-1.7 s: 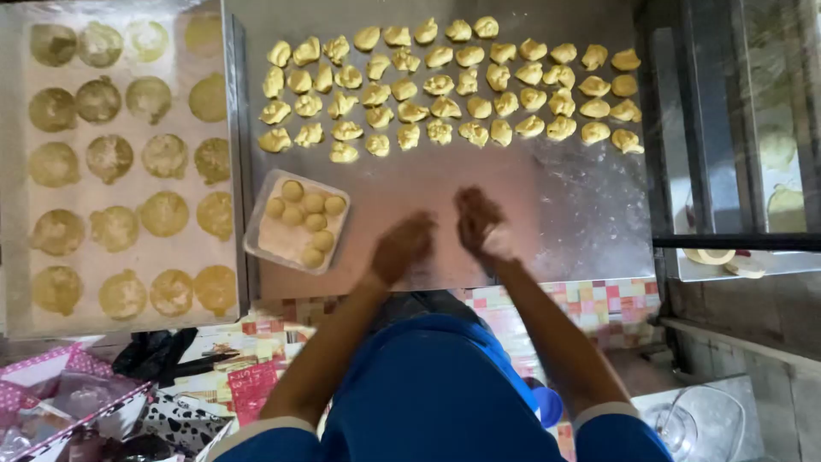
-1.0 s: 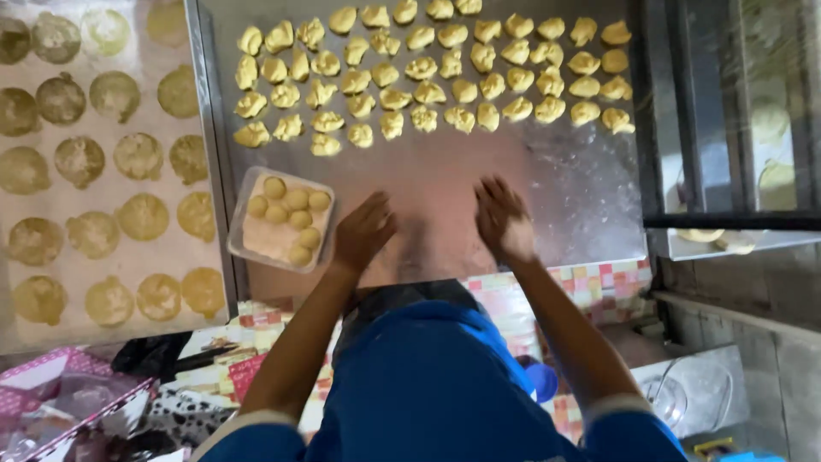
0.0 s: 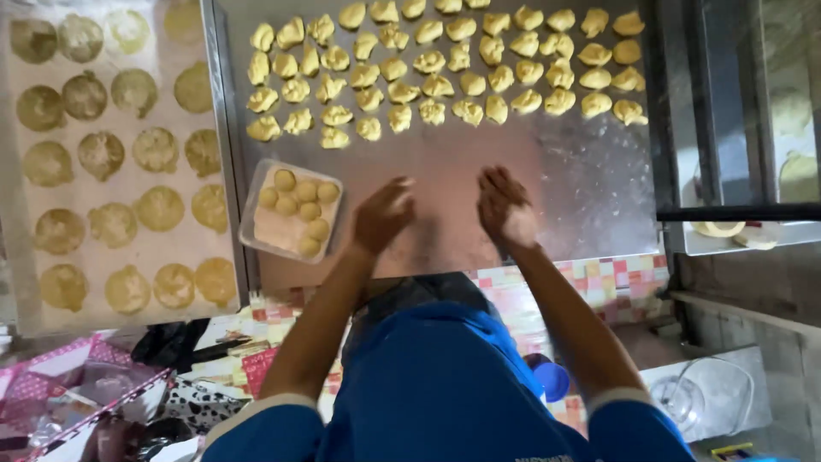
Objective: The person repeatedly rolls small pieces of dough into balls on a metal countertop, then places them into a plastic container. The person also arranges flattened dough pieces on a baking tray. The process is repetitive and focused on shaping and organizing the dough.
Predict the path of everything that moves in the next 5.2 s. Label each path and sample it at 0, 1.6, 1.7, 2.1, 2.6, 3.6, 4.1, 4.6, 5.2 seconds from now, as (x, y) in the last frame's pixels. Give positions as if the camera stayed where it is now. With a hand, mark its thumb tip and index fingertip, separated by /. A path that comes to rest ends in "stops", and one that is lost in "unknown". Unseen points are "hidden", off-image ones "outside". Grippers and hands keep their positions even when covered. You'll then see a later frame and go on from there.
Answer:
left hand: (415, 213)/(412, 193) (430, 225)/(432, 214) (405, 217)/(403, 204) (403, 230)/(403, 225) (435, 238)/(435, 223) (431, 243)/(433, 228) (405, 226)/(407, 216) (411, 253)/(412, 236) (359, 257)/(360, 248)
right hand: (494, 202)/(492, 186) (457, 223)/(451, 201) (483, 222)/(476, 196) (476, 229)/(471, 203) (456, 228)/(452, 208) (450, 230)/(446, 212) (469, 212)/(462, 195) (450, 237)/(448, 217) (608, 278)/(615, 267)

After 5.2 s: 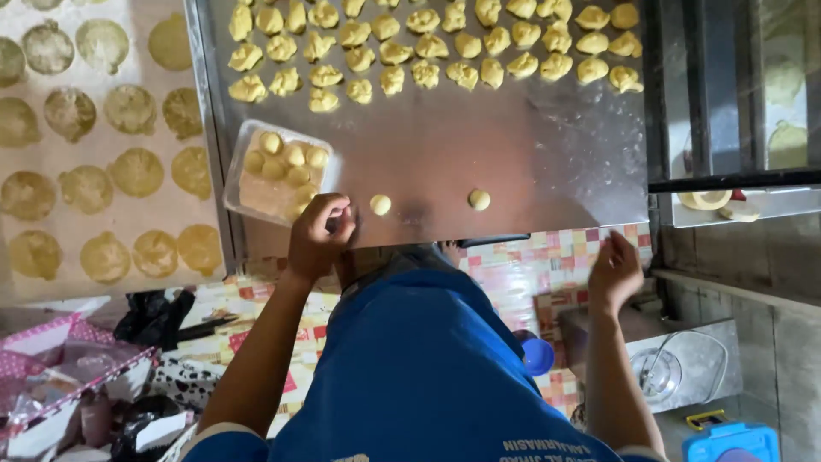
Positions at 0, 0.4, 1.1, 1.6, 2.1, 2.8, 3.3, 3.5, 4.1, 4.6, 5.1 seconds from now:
yellow dough ball: (380, 204) (387, 202) (328, 205) (247, 204) (182, 202) (203, 212) (219, 191) (243, 182) (291, 173) (310, 169) (321, 179)
yellow dough ball: (478, 199) (478, 199) (452, 203) (351, 219) hidden hidden hidden hidden hidden hidden hidden
left hand: (350, 212)/(351, 202) (387, 220)/(393, 198) (315, 209)/(326, 190) (233, 210)/(240, 186) (166, 209)/(174, 188) (163, 240)/(128, 205) (177, 209)/(183, 194) (201, 204)/(189, 182) (244, 187)/(232, 171) (265, 188)/(269, 179) (275, 193)/(278, 186)
right hand: (603, 240)/(611, 229) (499, 218)/(504, 205) (468, 202)/(452, 189) (369, 220)/(354, 197) (262, 211)/(263, 202) (196, 231)/(199, 193) (253, 194)/(248, 176) (279, 183)/(280, 172) (324, 186)/(313, 157) (336, 178)/(330, 156) (342, 191)/(337, 164)

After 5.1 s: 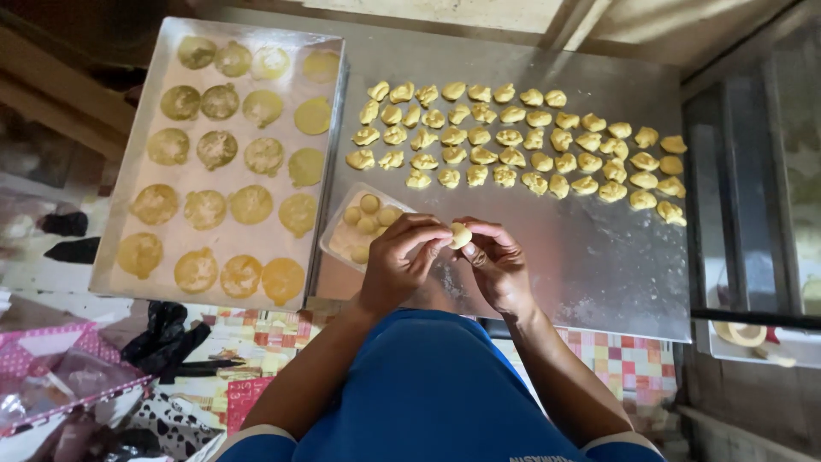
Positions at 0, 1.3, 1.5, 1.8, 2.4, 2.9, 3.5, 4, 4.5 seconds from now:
yellow dough ball: (459, 235) (365, 226) (364, 233) (363, 242) stops
yellow dough ball: (369, 203) (369, 203) (369, 203) (369, 203) (356, 191) (344, 180) (286, 77) (284, 68) (281, 61)
yellow dough ball: (412, 217) (412, 217) (412, 217) (410, 213) (404, 206) (400, 200) (354, 96) (338, 61) (335, 67)
left hand: (445, 238)/(450, 233) (299, 239)/(295, 234) (294, 247)/(290, 242) (322, 241)/(320, 235) (379, 211)/(381, 203) (332, 178)/(335, 172) (273, 73)/(273, 67) (279, 46)/(272, 28) (382, 228)/(388, 218)
right hand: (467, 247)/(468, 226) (364, 236)/(364, 219) (348, 236)/(344, 229) (393, 211)/(390, 206) (397, 216)/(394, 210) (396, 196)/(393, 189) (341, 89)/(346, 82) (337, 55)/(330, 37) (410, 221)/(406, 212)

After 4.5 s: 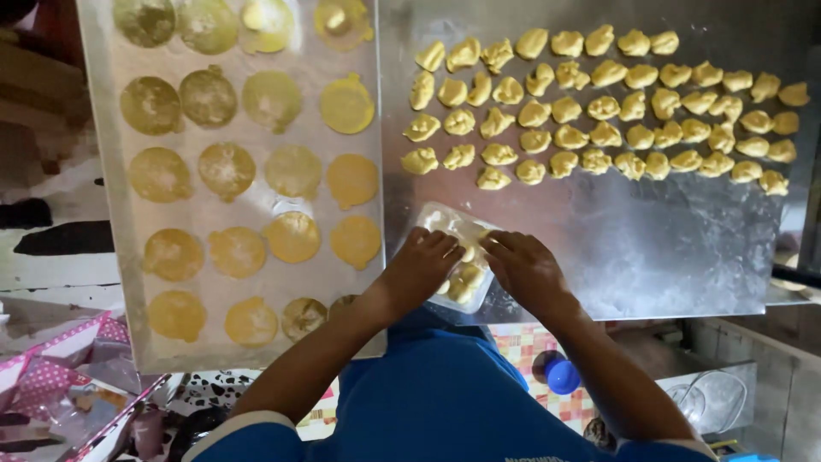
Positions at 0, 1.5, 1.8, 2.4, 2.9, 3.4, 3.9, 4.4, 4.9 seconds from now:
yellow dough ball: (436, 244) (436, 244) (436, 244) hidden hidden (266, 104) (258, 99) stops
left hand: (451, 266)/(459, 255) (116, 13)/outside (205, 105)/(196, 91) (425, 248)/(424, 247) (432, 253)/(434, 252) (259, 115)/(259, 103) (377, 220)/(380, 209) (428, 282)/(432, 283) (437, 280)/(439, 280)
right hand: (486, 257)/(482, 247) (170, 30)/(150, 5) (297, 92)/(280, 76) (442, 258)/(442, 244) (462, 257)/(463, 244) (341, 126)/(334, 114) (427, 223)/(429, 209) (465, 271)/(467, 266) (467, 260)/(466, 248)

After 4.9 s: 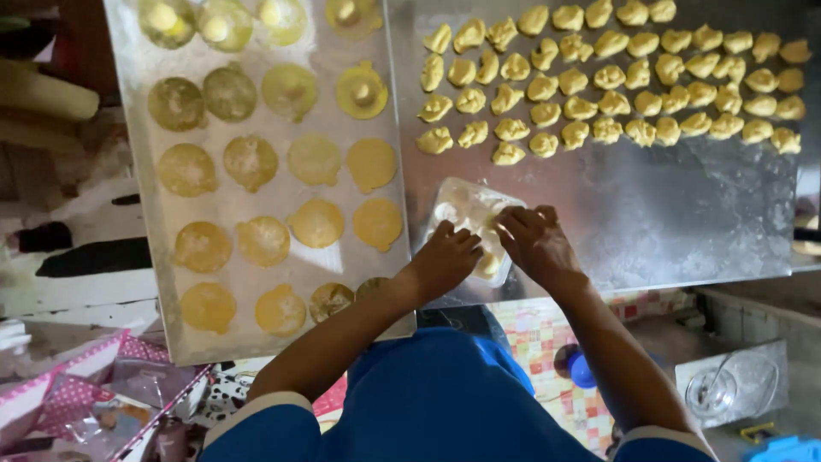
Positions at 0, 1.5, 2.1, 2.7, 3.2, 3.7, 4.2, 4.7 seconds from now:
yellow dough ball: (468, 263) (468, 263) (393, 221) (305, 172) (302, 177) stops
yellow dough ball: (489, 273) (489, 273) (434, 227) (372, 176) (359, 179) (346, 182) stops
lumpy yellow dough piece: (631, 13) (631, 13) (631, 13) (631, 13) (631, 13) (631, 13) (705, 58) (626, 302)
lumpy yellow dough piece: (662, 10) (662, 10) (662, 10) (662, 10) (662, 10) (651, 14) (800, 101) (733, 277)
left hand: (469, 257)/(471, 257) (396, 240)/(393, 228) (455, 252)/(461, 250) (314, 178)/(308, 167) (387, 148)/(384, 129) (620, 48)/(630, 26) (702, 82)/(716, 61) (634, 313)/(641, 290)
right hand: (498, 235)/(496, 224) (460, 247)/(462, 229) (485, 249)/(482, 240) (373, 187)/(370, 178) (501, 150)/(512, 133) (644, 32)/(642, 8) (780, 107)/(795, 88) (783, 292)/(789, 271)

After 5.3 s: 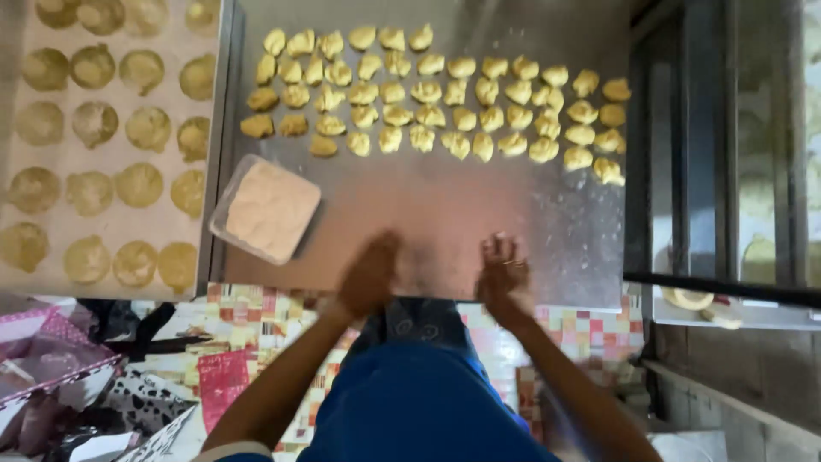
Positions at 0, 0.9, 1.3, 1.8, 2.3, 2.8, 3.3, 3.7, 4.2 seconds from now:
left hand: (400, 270)/(401, 244) (393, 249)/(398, 231) (388, 256)/(387, 226) (398, 240)/(397, 207) (409, 272)/(413, 245) (388, 240)/(393, 217) (408, 262)/(410, 244) (403, 246)/(403, 231) (385, 246)/(384, 226)
right hand: (481, 271)/(482, 240) (474, 257)/(475, 228) (477, 249)/(478, 221) (480, 224)/(481, 209) (451, 261)/(452, 235) (474, 218)/(478, 202) (444, 253)/(440, 232) (449, 240)/(445, 220) (463, 253)/(453, 229)

